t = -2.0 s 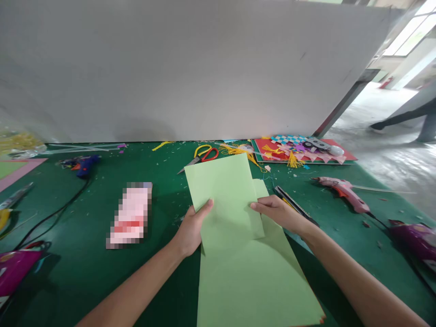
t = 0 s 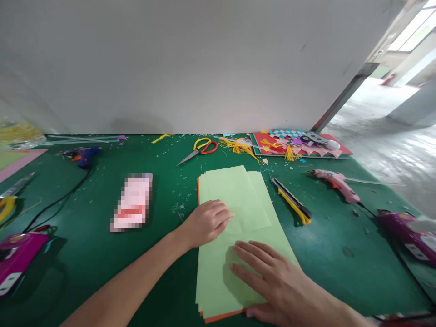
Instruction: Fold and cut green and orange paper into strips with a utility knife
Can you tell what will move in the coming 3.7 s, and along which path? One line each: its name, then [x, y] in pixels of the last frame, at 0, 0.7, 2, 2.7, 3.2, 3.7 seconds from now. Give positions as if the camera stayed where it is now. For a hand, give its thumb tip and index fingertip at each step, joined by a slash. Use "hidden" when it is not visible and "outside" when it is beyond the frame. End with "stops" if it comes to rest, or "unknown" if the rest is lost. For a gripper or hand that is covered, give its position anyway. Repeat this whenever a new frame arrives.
stack of light green and yellow sheets: [240, 241] [238, 255] [245, 218] stops
orange paper sheet: hidden [232, 316] [232, 316] [232, 316] [247, 257] [251, 262]
left hand: [229, 220]/[237, 218] [230, 218]/[236, 220] [225, 205]/[222, 211] [227, 209]/[230, 210] [228, 209]/[227, 214] [229, 210]/[225, 218]
right hand: [247, 312]/[232, 269] [263, 263]/[248, 243] [257, 244]/[256, 254] [218, 326]/[216, 278] [221, 322]/[214, 279] outside/[221, 295]

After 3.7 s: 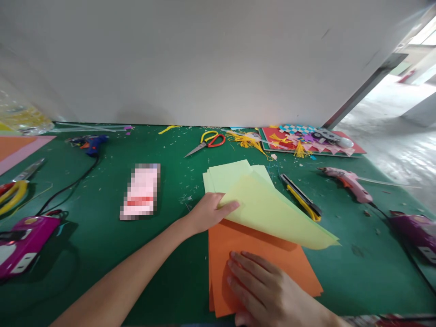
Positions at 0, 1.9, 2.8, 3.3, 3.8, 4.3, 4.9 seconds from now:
stack of light green and yellow sheets: [263, 208] [311, 251] stops
orange paper sheet: [262, 253] [318, 226] [269, 225] [266, 213] [246, 234] [259, 238] [264, 230]
left hand: [240, 202]/[234, 210] [226, 200]/[227, 208] [231, 195]/[231, 184] [219, 180]/[220, 177] [224, 183]/[227, 182] [239, 204]/[241, 190] [231, 185]/[244, 185]
right hand: [234, 320]/[231, 284] [353, 162]/[346, 169] [306, 167]/[304, 172] [305, 187]/[295, 185] [251, 228]/[238, 204] [267, 207]/[248, 191] [265, 195]/[257, 184]

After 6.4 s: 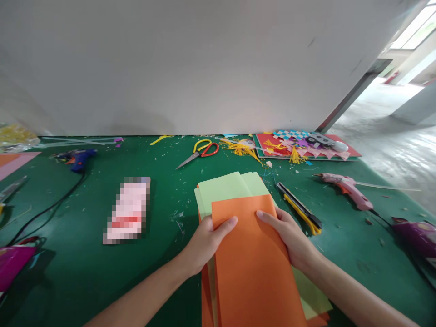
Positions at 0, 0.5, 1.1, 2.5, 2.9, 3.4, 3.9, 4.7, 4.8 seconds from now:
left hand: [238, 217]/[243, 210] [237, 217]/[243, 210] [237, 217]/[243, 210] [233, 213]/[241, 210] [233, 213]/[241, 210] [233, 213]/[241, 211] [232, 213]/[242, 211] [230, 210]/[239, 208] [230, 210]/[239, 208]
right hand: [256, 211]/[249, 208] [256, 211]/[249, 207] [256, 212]/[250, 208] [256, 212]/[249, 208] [256, 212]/[249, 209] [257, 212]/[250, 209] [256, 212]/[250, 210] [263, 205]/[254, 207] [263, 205]/[254, 207]

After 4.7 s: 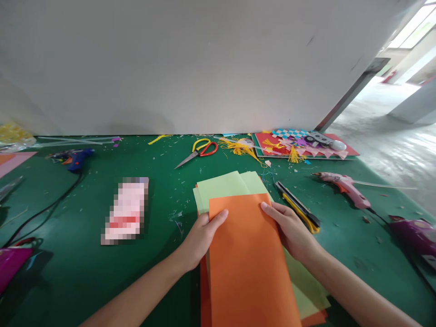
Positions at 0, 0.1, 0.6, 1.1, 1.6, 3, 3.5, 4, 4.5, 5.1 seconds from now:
orange paper sheet: [249, 260] [249, 260] [247, 260] [245, 258] [243, 255] [239, 239] [239, 237] [240, 236] [240, 233] [238, 233]
left hand: [229, 209]/[238, 207] [229, 209]/[238, 208] [230, 210]/[238, 208] [227, 208]/[234, 206] [223, 204]/[230, 204] [224, 205]/[231, 201] [230, 211]/[235, 206] [229, 211]/[234, 203] [227, 209]/[232, 200] [225, 207]/[231, 199]
right hand: [261, 204]/[252, 206] [262, 204]/[253, 206] [267, 199]/[261, 205] [267, 200]/[259, 208] [265, 205]/[258, 219] [260, 212]/[254, 229] [261, 210]/[251, 223] [263, 210]/[258, 228] [260, 215]/[260, 237] [262, 215]/[261, 237]

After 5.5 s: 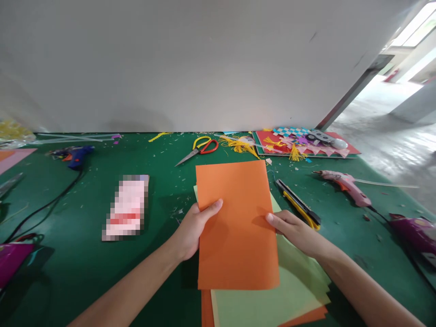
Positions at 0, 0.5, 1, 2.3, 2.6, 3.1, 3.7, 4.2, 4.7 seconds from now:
orange paper sheet: [236, 223] [234, 219] [230, 215] [224, 207] [223, 206] [225, 207] [228, 213] [233, 219] [235, 230]
left hand: [223, 201]/[228, 194] [220, 197]/[225, 190] [218, 196]/[222, 188] [211, 189]/[215, 181] [209, 188]/[213, 181] [210, 189]/[214, 181] [215, 194]/[220, 186] [221, 200]/[226, 194] [225, 205]/[231, 198]
right hand: [262, 213]/[270, 238] [259, 220]/[267, 244] [259, 225]/[279, 247] [259, 236]/[260, 265] [259, 239]/[261, 268] [261, 250]/[258, 270] [263, 247]/[266, 265] [260, 226]/[272, 250] [261, 222]/[269, 246]

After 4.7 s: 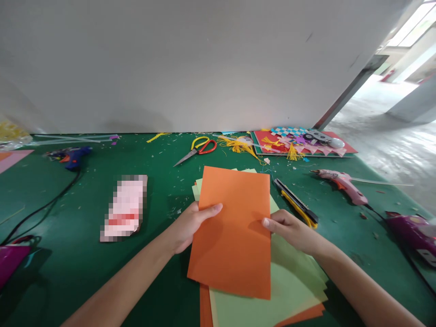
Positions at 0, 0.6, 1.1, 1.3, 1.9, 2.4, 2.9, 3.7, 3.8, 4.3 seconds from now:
orange paper sheet: [233, 229] [234, 236] [235, 236] [235, 237] [235, 241] [235, 246] [234, 248] [254, 205] [252, 207] [255, 202]
left hand: [223, 204]/[229, 197] [226, 209]/[233, 204] [228, 213]/[236, 209] [228, 213]/[236, 210] [228, 216]/[235, 213] [230, 219]/[234, 214] [230, 220]/[235, 214] [233, 219]/[236, 212] [232, 217]/[234, 211] [234, 223]/[239, 216]
right hand: [258, 221]/[267, 245] [262, 212]/[266, 237] [263, 207]/[261, 229] [265, 205]/[262, 228] [269, 199]/[255, 212] [273, 194]/[258, 208] [275, 193]/[262, 208] [271, 200]/[261, 197] [270, 203]/[259, 200] [263, 210]/[255, 199]

